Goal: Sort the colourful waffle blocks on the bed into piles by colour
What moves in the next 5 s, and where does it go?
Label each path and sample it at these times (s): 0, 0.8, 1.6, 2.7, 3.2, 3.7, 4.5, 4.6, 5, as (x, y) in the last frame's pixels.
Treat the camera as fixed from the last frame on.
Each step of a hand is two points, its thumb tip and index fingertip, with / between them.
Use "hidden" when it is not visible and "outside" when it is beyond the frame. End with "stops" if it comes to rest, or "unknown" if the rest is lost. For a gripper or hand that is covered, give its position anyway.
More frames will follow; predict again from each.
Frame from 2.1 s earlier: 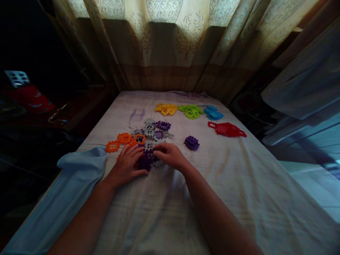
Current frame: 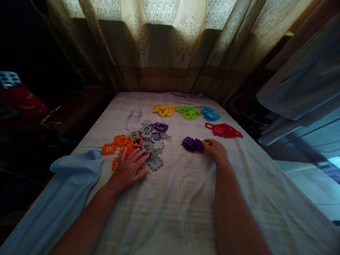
purple square waffle block: (156, 136) (157, 135) (174, 134) hidden hidden hidden hidden hidden hidden
purple waffle block: hidden (137, 150) (137, 150) (139, 154) (140, 151) (189, 130) hidden hidden hidden
left hand: (147, 171)/(149, 156) (140, 161)/(138, 163) (140, 162)/(146, 157) (136, 157)/(136, 152) (136, 154)/(137, 148) stops
right hand: (203, 142)/(202, 142) (157, 137)/(155, 134) (178, 133)/(178, 131) (154, 149)/(153, 145) (143, 155)/(141, 148) (190, 135)/(189, 131) (173, 130)/(173, 126) (165, 130)/(164, 123) (161, 130)/(161, 123)

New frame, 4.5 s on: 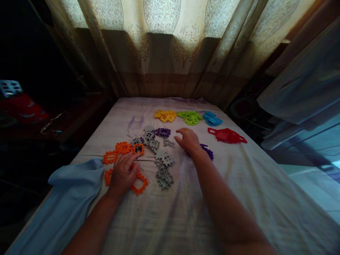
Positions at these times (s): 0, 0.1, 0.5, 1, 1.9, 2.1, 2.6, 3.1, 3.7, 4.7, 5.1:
purple waffle block: (163, 132) (163, 132) (162, 132) (162, 132) (193, 142) (193, 142) (195, 143) hidden hidden hidden hidden
small purple square block: hidden hidden hidden hidden (168, 133) (168, 133) (167, 134) (186, 134) hidden hidden hidden
grey square waffle block: hidden hidden hidden hidden hidden hidden hidden (163, 133) (163, 133) (163, 133) (168, 138)
right hand: (176, 137)/(175, 132) (168, 137)/(167, 129) (164, 136)/(163, 129) (165, 136)/(165, 133) (193, 143)/(193, 143) (192, 140)/(192, 140) (171, 138)/(169, 137) (190, 138)/(188, 139) (184, 138)/(183, 137) (161, 145)/(163, 147) (155, 136)/(154, 130)

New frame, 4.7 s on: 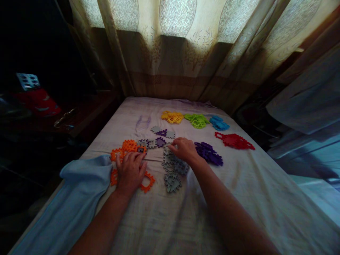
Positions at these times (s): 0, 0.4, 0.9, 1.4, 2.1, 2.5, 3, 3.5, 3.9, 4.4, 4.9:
purple waffle block: (162, 132) (162, 133) (183, 127) (205, 138) hidden hidden hidden hidden hidden hidden hidden
purple square waffle block: (160, 142) (160, 142) (160, 142) (160, 142) (160, 142) (159, 141) (188, 137) (207, 146) hidden hidden hidden
grey square waffle block: (171, 133) (175, 139) (182, 146) stops
left hand: (145, 161)/(145, 155) (142, 161)/(142, 153) (140, 160)/(140, 154) (141, 159)/(138, 154) (138, 155)/(135, 152) (138, 155)/(136, 153) (138, 155)/(136, 152) (137, 156)/(135, 151) stops
right hand: (169, 146)/(171, 147) (162, 136)/(161, 130) (180, 130)/(181, 128) (204, 141)/(205, 141) (169, 146)/(169, 143) (158, 145)/(161, 140) (187, 141)/(189, 134) (207, 150)/(209, 142) (177, 148)/(175, 143) (142, 151)/(139, 142) (149, 150)/(147, 141)

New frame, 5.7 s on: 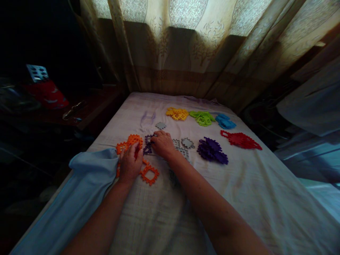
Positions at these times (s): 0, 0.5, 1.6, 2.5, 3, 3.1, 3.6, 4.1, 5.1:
purple open frame block: (149, 140) (196, 135) hidden hidden hidden hidden hidden hidden hidden
pile of purple blocks: (212, 151) (212, 151) (212, 151) (211, 146) (212, 137) stops
small grey square block: (161, 125) (161, 125) (161, 125) (161, 125) (161, 125) (161, 125) (161, 130) (161, 136) (166, 134)
bunch of grey blocks: (180, 152) (180, 152) (180, 152) (180, 152) (180, 152) (180, 152) (180, 152) (179, 159) (186, 155)
orange open frame block: (150, 175) (150, 175) (150, 175) (150, 175) (150, 175) (150, 175) (150, 175) (154, 181) hidden
bunch of orange blocks: (131, 144) (131, 143) (131, 144) (131, 143) (132, 143) (132, 143) (137, 144) (144, 146) (157, 154)
left hand: (140, 150)/(140, 143) (141, 150)/(139, 143) (140, 150)/(140, 143) (140, 150)/(138, 143) (141, 150)/(138, 144) (141, 151)/(138, 144) (141, 150)/(141, 143) (150, 158)/(146, 147) (177, 183)/(178, 165)
right hand: (152, 142)/(150, 141) (196, 141)/(194, 139) (145, 152)/(145, 147) (199, 153)/(204, 138) (199, 138)/(201, 130) (200, 136)/(203, 129) (159, 126)/(161, 118) (164, 148)/(162, 141) (187, 160)/(184, 154)

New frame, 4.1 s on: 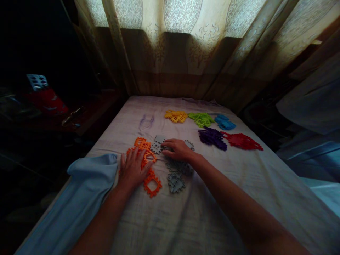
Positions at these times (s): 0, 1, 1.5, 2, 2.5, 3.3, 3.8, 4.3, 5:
grey window waffle block: hidden hidden (204, 151) (210, 158) (211, 160) hidden hidden hidden hidden
grey perforated waffle block: hidden hidden (186, 166) (186, 166) (186, 166) (201, 159) (215, 158) (216, 161) (216, 161)
bunch of grey blocks: (176, 163) (185, 160) (194, 156) stops
bunch of orange blocks: (142, 150) (157, 160) (160, 156) stops
left hand: (149, 162)/(145, 151) (177, 188)/(177, 169) (171, 180)/(172, 167) (171, 179)/(171, 176) (170, 179)/(171, 176) (172, 181)/(171, 178) (173, 179)/(174, 177) (174, 178)/(174, 175) (172, 183)/(174, 168)
right hand: (162, 151)/(160, 145) (186, 163)/(183, 157) (213, 151)/(206, 149) (219, 155)/(215, 155) (213, 159)/(208, 157) (199, 164)/(200, 155) (212, 160)/(213, 153) (179, 180)/(177, 171) (189, 173)/(188, 174)

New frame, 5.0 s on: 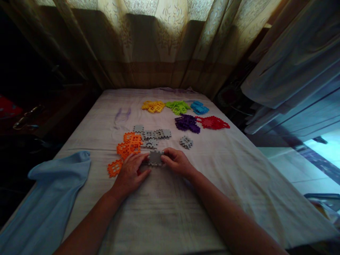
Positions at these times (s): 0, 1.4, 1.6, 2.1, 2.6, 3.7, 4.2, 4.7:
solid grey square block: (155, 158) (193, 142) (193, 142) hidden hidden hidden hidden hidden
grey triangle block: hidden (155, 160) (156, 160) (186, 140) (189, 140) hidden hidden hidden
grey waffle block: hidden (144, 162) (143, 161) (143, 161) (143, 161) (177, 144) (186, 142) hidden
left hand: (148, 169)/(148, 155) (143, 163)/(145, 157) (141, 161)/(143, 156) (142, 164)/(141, 155) (141, 164)/(141, 156) (145, 164)/(146, 154) (147, 169)/(148, 158) (138, 163)/(140, 151)
right hand: (161, 157)/(161, 159) (158, 168)/(160, 161) (159, 166)/(160, 161) (189, 142)/(191, 140) (191, 140)/(193, 139) (185, 143)/(183, 146) (193, 140)/(191, 142) (180, 142)/(177, 143)

